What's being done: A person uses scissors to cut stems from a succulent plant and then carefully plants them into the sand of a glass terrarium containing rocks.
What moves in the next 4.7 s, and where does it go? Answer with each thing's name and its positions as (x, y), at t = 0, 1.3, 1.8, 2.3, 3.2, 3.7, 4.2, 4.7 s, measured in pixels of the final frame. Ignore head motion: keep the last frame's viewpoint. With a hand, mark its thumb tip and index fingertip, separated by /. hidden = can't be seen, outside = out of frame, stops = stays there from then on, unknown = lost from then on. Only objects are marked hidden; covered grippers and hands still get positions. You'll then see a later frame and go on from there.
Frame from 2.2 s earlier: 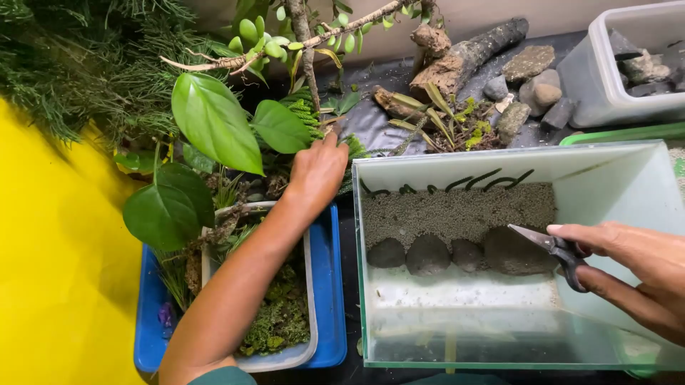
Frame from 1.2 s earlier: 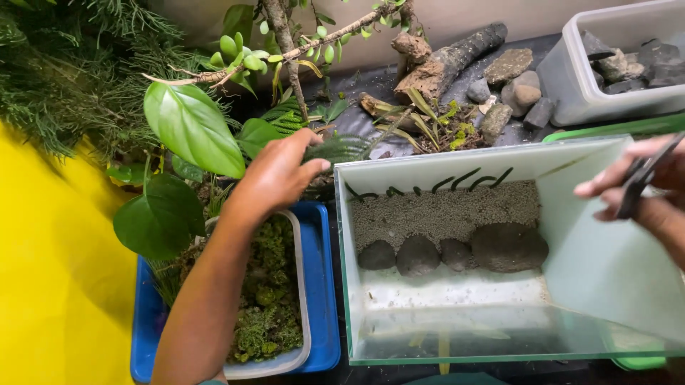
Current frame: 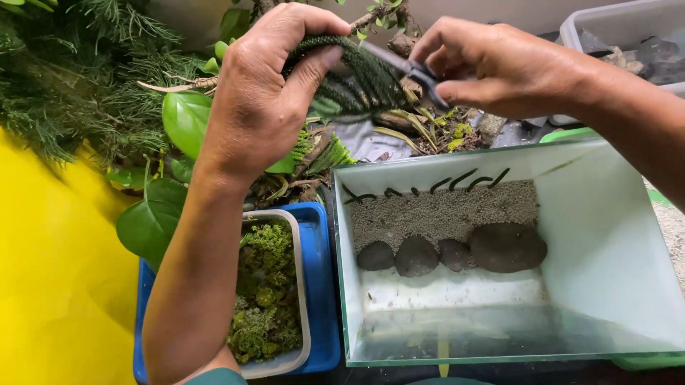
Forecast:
black-handled scissors: (415, 73) (477, 76) (524, 140) (514, 153) (502, 165) (512, 162) (507, 168) (506, 162)
green branch with scaly fronds: (359, 83) (380, 65) (403, 90) (398, 110) (403, 118) (401, 106) stops
left hand: (342, 50)/(346, 35) (437, 104)/(386, 72) (459, 134)/(443, 151) (453, 144)/(454, 147) (464, 144)/(471, 136) (460, 138)/(455, 132) (458, 136)/(453, 129) (461, 138)/(457, 132)
right hand: (441, 93)/(416, 68) (504, 102)/(482, 59) (558, 177)/(542, 119) (549, 187)/(535, 136) (523, 206)/(528, 160) (542, 202)/(537, 155) (542, 204)/(535, 153) (539, 200)/(541, 158)

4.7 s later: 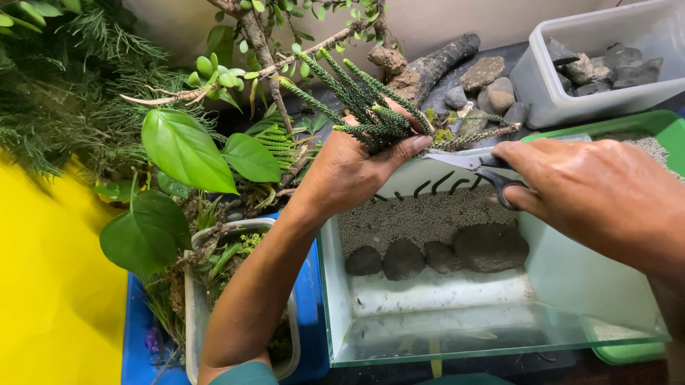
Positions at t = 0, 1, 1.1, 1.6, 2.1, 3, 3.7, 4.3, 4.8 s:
black-handled scissors: (478, 164) (481, 161) (483, 160) (500, 131) (435, 124) (477, 271) (503, 169) (491, 143) (489, 129)
green branch with scaly fronds: (375, 113) (378, 114) (377, 112) (375, 110) (375, 102) (380, 107) (361, 94) (377, 110) (366, 103)
left hand: (428, 141)/(425, 136) (429, 139)/(427, 139) (428, 141)/(425, 141) (426, 142)/(427, 138) (426, 138)/(432, 136) (426, 151)/(427, 140) (411, 117)/(400, 78) (417, 155)/(423, 100) (415, 138)/(411, 96)
right hand: (511, 199)/(511, 158) (518, 189)/(520, 166) (518, 189)/(514, 156) (510, 172)/(500, 137) (434, 148)/(436, 115) (517, 276)/(493, 262) (539, 198)/(517, 154) (522, 177)/(513, 141) (519, 162)/(516, 139)

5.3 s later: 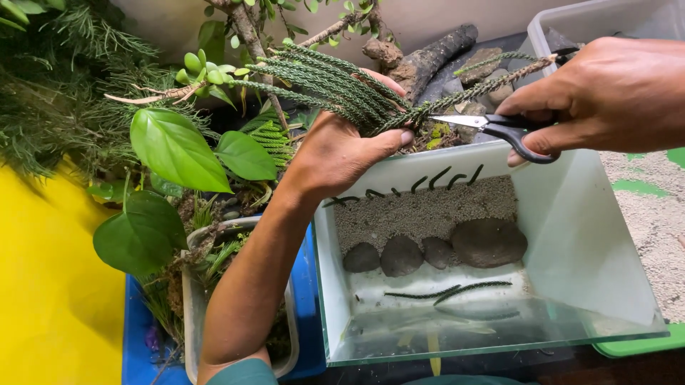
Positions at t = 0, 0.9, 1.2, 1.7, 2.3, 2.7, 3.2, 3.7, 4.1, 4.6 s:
black-handled scissors: (486, 123) (478, 122) (490, 124) (431, 97) (479, 98) (495, 223) (449, 251) (530, 114) (498, 122) (490, 130)
green branch with scaly fronds: (355, 95) (357, 94) (358, 93) (346, 92) (344, 96) (354, 96) (359, 97) (364, 100) (364, 102) (362, 109)
thin green cut stem: hidden hidden hidden hidden (414, 141) (423, 260) (405, 296) stops
left hand: (407, 131)/(403, 98) (413, 136)/(355, 153) (416, 134)/(347, 153) (416, 128)/(352, 149) (408, 114)/(408, 104) (410, 118)/(402, 134) (411, 122)/(396, 144) (415, 115)/(409, 115) (412, 120)/(413, 114) (413, 128)/(413, 121)
right hand: (523, 155)/(509, 136) (510, 159)/(509, 131) (530, 147)/(515, 125) (436, 117)/(426, 88) (445, 118)/(461, 78) (471, 248)/(464, 210) (474, 272)/(458, 259) (560, 148)/(543, 101) (543, 148)/(518, 111) (527, 165)/(505, 119)

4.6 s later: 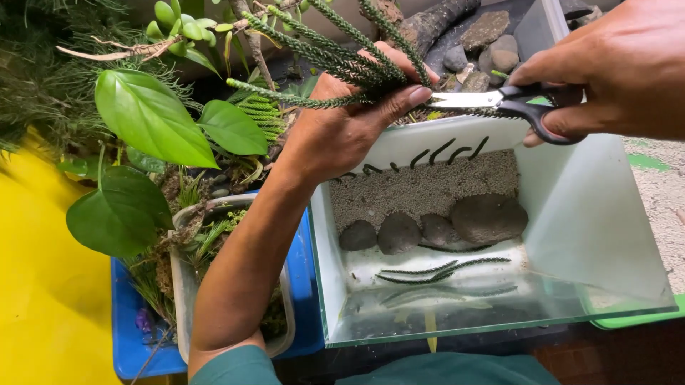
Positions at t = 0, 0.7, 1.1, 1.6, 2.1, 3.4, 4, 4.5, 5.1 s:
black-handled scissors: (500, 99) (508, 98) (498, 106) (483, 93) (478, 99) (372, 52) (378, 39) (441, 7) (436, 84)
green branch with scaly fronds: (366, 71) (365, 70) (358, 64) (356, 67) (358, 69) (352, 72) (361, 64) (271, 60) (251, 110)
left hand: (424, 93)/(424, 85) (422, 88)/(421, 77) (415, 76)/(414, 72) (413, 86)/(409, 76) (415, 87)/(409, 86) (419, 102)/(411, 113) (425, 110)/(421, 99) (326, 74)/(327, 60) (301, 129)/(228, 98)
right hand: (539, 138)/(518, 87) (545, 141)/(527, 96) (537, 155)/(522, 98) (523, 128)/(506, 88) (527, 116)/(499, 91) (420, 61)/(389, 34) (420, 62)/(398, 42) (473, 44)/(486, 31) (471, 110)/(456, 71)

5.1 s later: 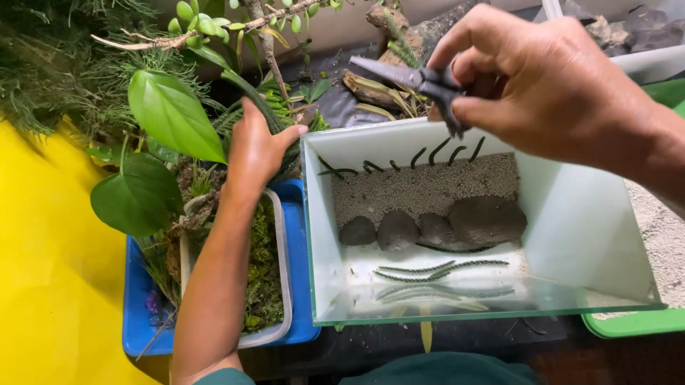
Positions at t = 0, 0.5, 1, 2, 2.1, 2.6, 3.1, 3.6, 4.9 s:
black-handled scissors: (422, 80) (421, 186) (425, 152) (463, 138) (471, 139) (514, 119) (527, 62) (598, 82) hidden
pair of green sprigs with pale tips: (401, 48) (385, 152) (395, 114) (401, 81) (424, 80) (497, 36) (473, 12) (498, 73) (549, 144)
left hand: (305, 126)/(240, 96) (346, 199)/(333, 153) (429, 164)/(434, 141) (411, 118)/(432, 96) (434, 119)/(452, 105) (511, 79)/(506, 92) (480, 33)/(473, 56) (506, 90)/(494, 101) (518, 148)/(525, 143)
right hand: (455, 105)/(439, 68) (448, 217)/(425, 184) (448, 181)/(431, 147) (478, 179)/(484, 137) (478, 184)/(485, 141) (570, 143)/(508, 152) (574, 68)/(543, 57) (649, 83)/(646, 60) (569, 197)/(533, 187)

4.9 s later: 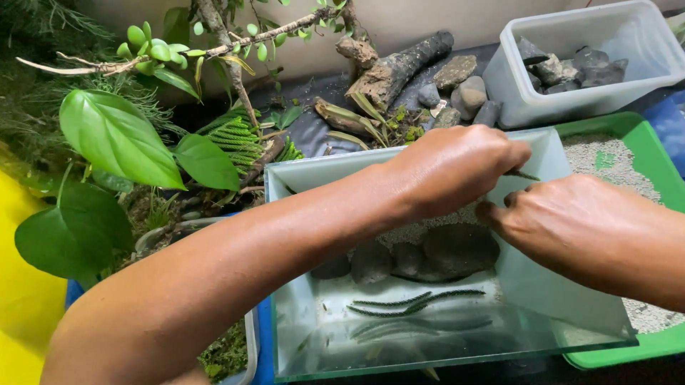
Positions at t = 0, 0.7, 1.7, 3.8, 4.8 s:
left hand: (490, 177)/(496, 173) (474, 187)/(477, 180) (474, 190)/(479, 189) (471, 194)/(473, 199) (515, 179)/(510, 174)
right hand: (541, 225)/(507, 215) (518, 217)/(518, 216) (514, 215)/(507, 216) (519, 210)/(524, 217) (539, 190)/(538, 186)

